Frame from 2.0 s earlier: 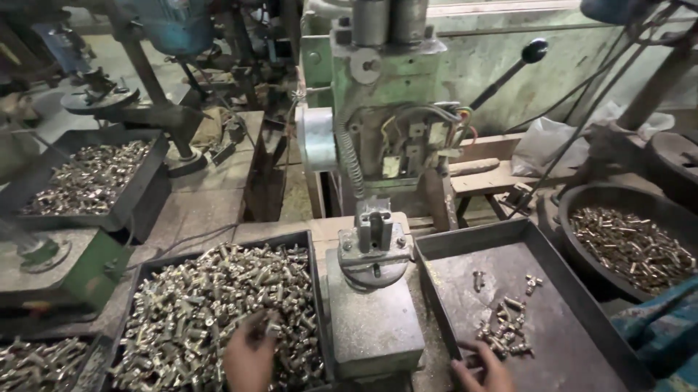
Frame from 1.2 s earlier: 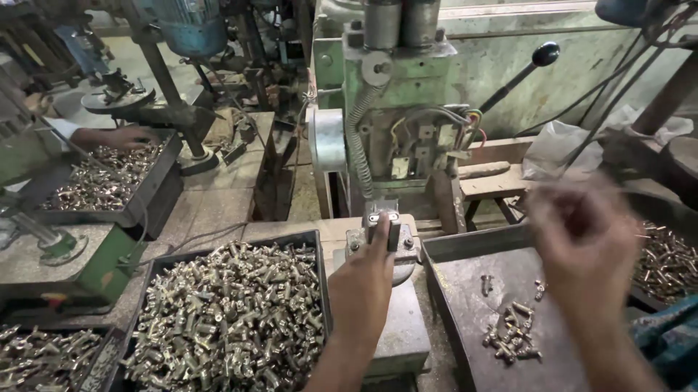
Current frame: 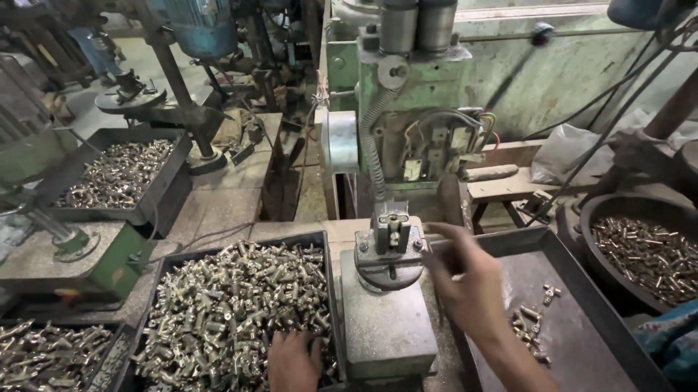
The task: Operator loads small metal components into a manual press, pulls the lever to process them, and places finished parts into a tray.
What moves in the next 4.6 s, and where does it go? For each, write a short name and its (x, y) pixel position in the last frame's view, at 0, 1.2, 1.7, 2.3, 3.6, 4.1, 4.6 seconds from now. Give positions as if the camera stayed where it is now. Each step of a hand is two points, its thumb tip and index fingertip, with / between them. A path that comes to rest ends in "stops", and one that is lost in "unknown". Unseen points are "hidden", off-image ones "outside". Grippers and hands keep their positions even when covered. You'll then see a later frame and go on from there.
press lever with black ball knob: (541, 35) (541, 35) (550, 119) (477, 200) (544, 83) (547, 140) (548, 154)
small metal T-fitting: hidden (407, 238) (395, 227) (518, 278) stops
small metal T-fitting: hidden hidden hidden hidden (395, 222) (552, 276) (552, 276)
left hand: (316, 343)/(309, 335) (402, 251)/(395, 237) (393, 263)/(387, 247) (328, 358)/(323, 337) (399, 254)/(391, 240) (336, 325)/(328, 311) (387, 288)/(383, 254)
right hand: (451, 236)/(454, 216) (553, 173)/(549, 164) (530, 94)/(519, 120) (463, 197)/(464, 199) (557, 32)/(542, 49) (547, 130)/(541, 118) (542, 135)/(536, 167)

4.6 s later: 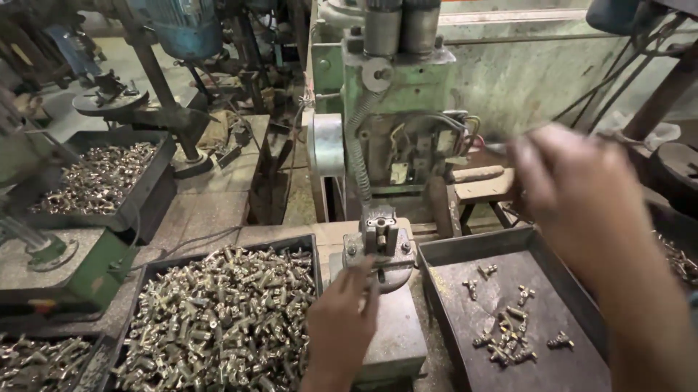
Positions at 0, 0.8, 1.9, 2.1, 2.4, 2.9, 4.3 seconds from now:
press lever with black ball knob: (529, 155) (524, 42) (545, 62) (539, 109) (477, 209) (505, 209) (505, 209)
left hand: (375, 288)/(371, 254) (305, 348)/(300, 333) (396, 245)/(388, 218) (383, 271)/(372, 229) (308, 329)/(298, 300) (291, 345)/(288, 348) (376, 259)/(383, 255)
right hand: (522, 136)/(517, 167) (443, 237)/(450, 218) (565, 39)/(580, 4) (513, 68)/(505, 88) (467, 205)/(471, 208) (451, 224)/(447, 209) (478, 296)/(476, 290)

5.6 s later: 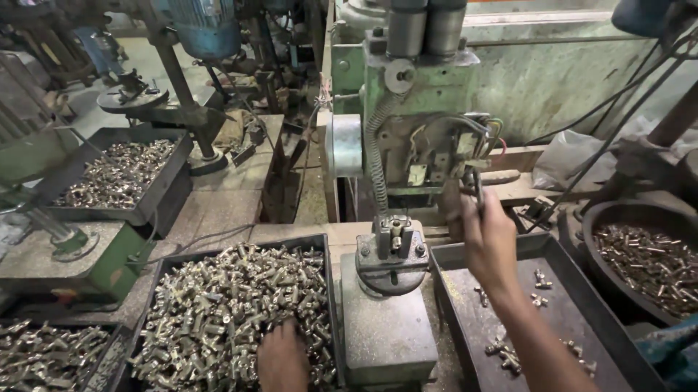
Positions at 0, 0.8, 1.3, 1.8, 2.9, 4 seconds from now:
press lever with black ball knob: (480, 203) (567, 66) (560, 65) (484, 214) (567, 63) (557, 115)
small metal T-fitting: (396, 232) (496, 298) hidden hidden hidden hidden
small metal T-fitting: hidden (311, 316) (395, 224) (395, 234) (473, 290) hidden
left hand: (297, 339)/(287, 315) (297, 324)/(293, 309) (397, 254)/(396, 243) (310, 346)/(299, 325) (304, 337)/(298, 330) (377, 293)/(367, 264)
right hand: (465, 201)/(470, 199) (485, 306)/(496, 286) (596, 37)/(592, 31) (479, 210)/(477, 203) (463, 299)/(468, 273) (556, 83)/(540, 92)

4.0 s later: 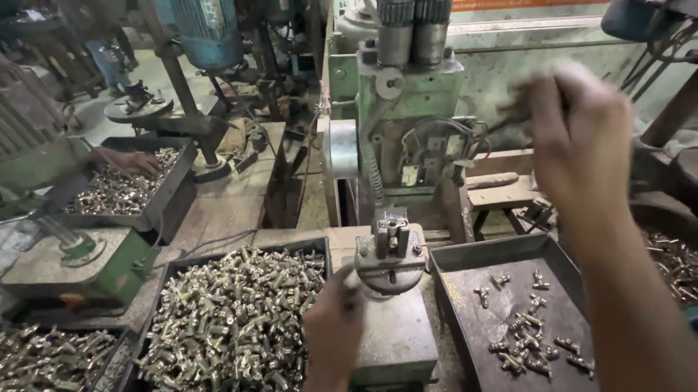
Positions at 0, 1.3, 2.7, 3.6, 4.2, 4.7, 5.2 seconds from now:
press lever with black ball knob: (540, 114) (544, 73) (544, 73) (476, 210) (543, 67) stops
small metal T-fitting: (392, 230) (425, 267) hidden hidden hidden hidden hidden
small metal T-fitting: hidden hidden (391, 227) (387, 231) (387, 231) (444, 283) hidden
left hand: (370, 289)/(360, 261) (306, 338)/(304, 303) (401, 255)/(392, 224) (315, 341)/(305, 330) (310, 355)/(310, 330) (315, 346)/(309, 314) (316, 330)/(292, 328)
right hand: (529, 83)/(516, 92) (424, 281)/(431, 257) unknown

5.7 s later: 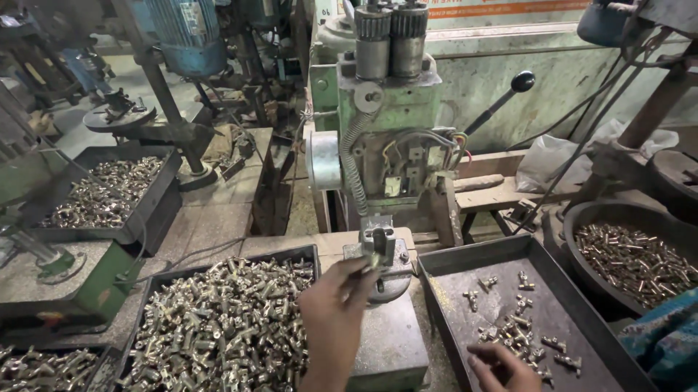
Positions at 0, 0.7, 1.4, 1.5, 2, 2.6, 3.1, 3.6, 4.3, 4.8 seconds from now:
press lever with black ball knob: (522, 82) (516, 163) (475, 227) (481, 206) (520, 77) (520, 77) (473, 223) (474, 234) (527, 79) (527, 79)
small metal T-fitting: (371, 261) (376, 237) (376, 237) (376, 237) (403, 261) hidden hidden hidden hidden hidden
small metal T-fitting: hidden hidden hidden hidden hidden (382, 233) (377, 241) (377, 241) (465, 287) hidden
left hand: (370, 276)/(370, 262) (318, 313)/(310, 304) (314, 365)/(305, 343) (312, 361)/(304, 341) (292, 348)/(285, 331) (387, 255)/(381, 243) (311, 335)/(306, 325) (319, 367)/(311, 357) (317, 362)/(309, 348) (352, 277)/(349, 262)
right hand: (472, 358)/(473, 348) (507, 151)/(494, 159) (449, 229)/(446, 221) (438, 249)/(439, 227) (400, 275)/(404, 247) (539, 101)/(557, 81) (470, 224)/(467, 217) (449, 227)/(447, 221) (452, 297)/(460, 273) (475, 285)/(477, 269)

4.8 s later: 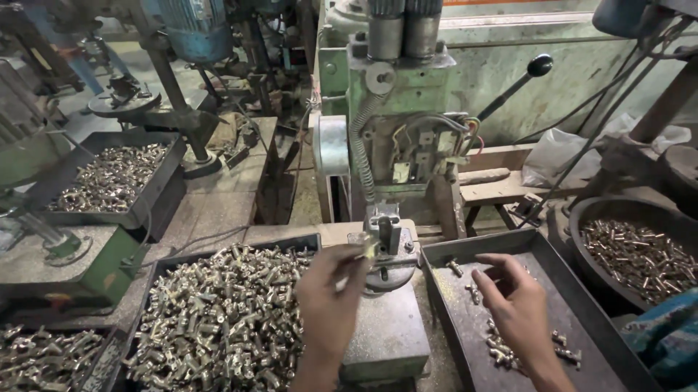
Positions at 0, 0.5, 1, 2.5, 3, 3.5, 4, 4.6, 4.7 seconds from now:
press lever with black ball knob: (540, 65) (540, 65) (489, 219) (531, 65) (510, 201) (456, 192) (542, 65) stops
small metal T-fitting: (365, 247) (383, 229) (383, 229) hidden hidden hidden hidden hidden hidden
small metal T-fitting: hidden hidden hidden hidden hidden hidden hidden (301, 313) (324, 290)
left hand: (356, 263)/(353, 248) (374, 266)/(369, 248) (315, 360)/(309, 346) (383, 244)/(378, 231) (325, 306)/(321, 296) (302, 351)/(304, 339) (292, 347)/(293, 331) (291, 312)/(292, 297) (316, 290)/(316, 271)
right hand: (478, 276)/(480, 260) (544, 136)/(546, 128) (485, 204)/(483, 201) (520, 178)/(542, 159) (512, 191)/(493, 176) (445, 195)/(456, 183) (379, 248)/(379, 214) (476, 312)/(488, 292) (470, 306)/(479, 290)

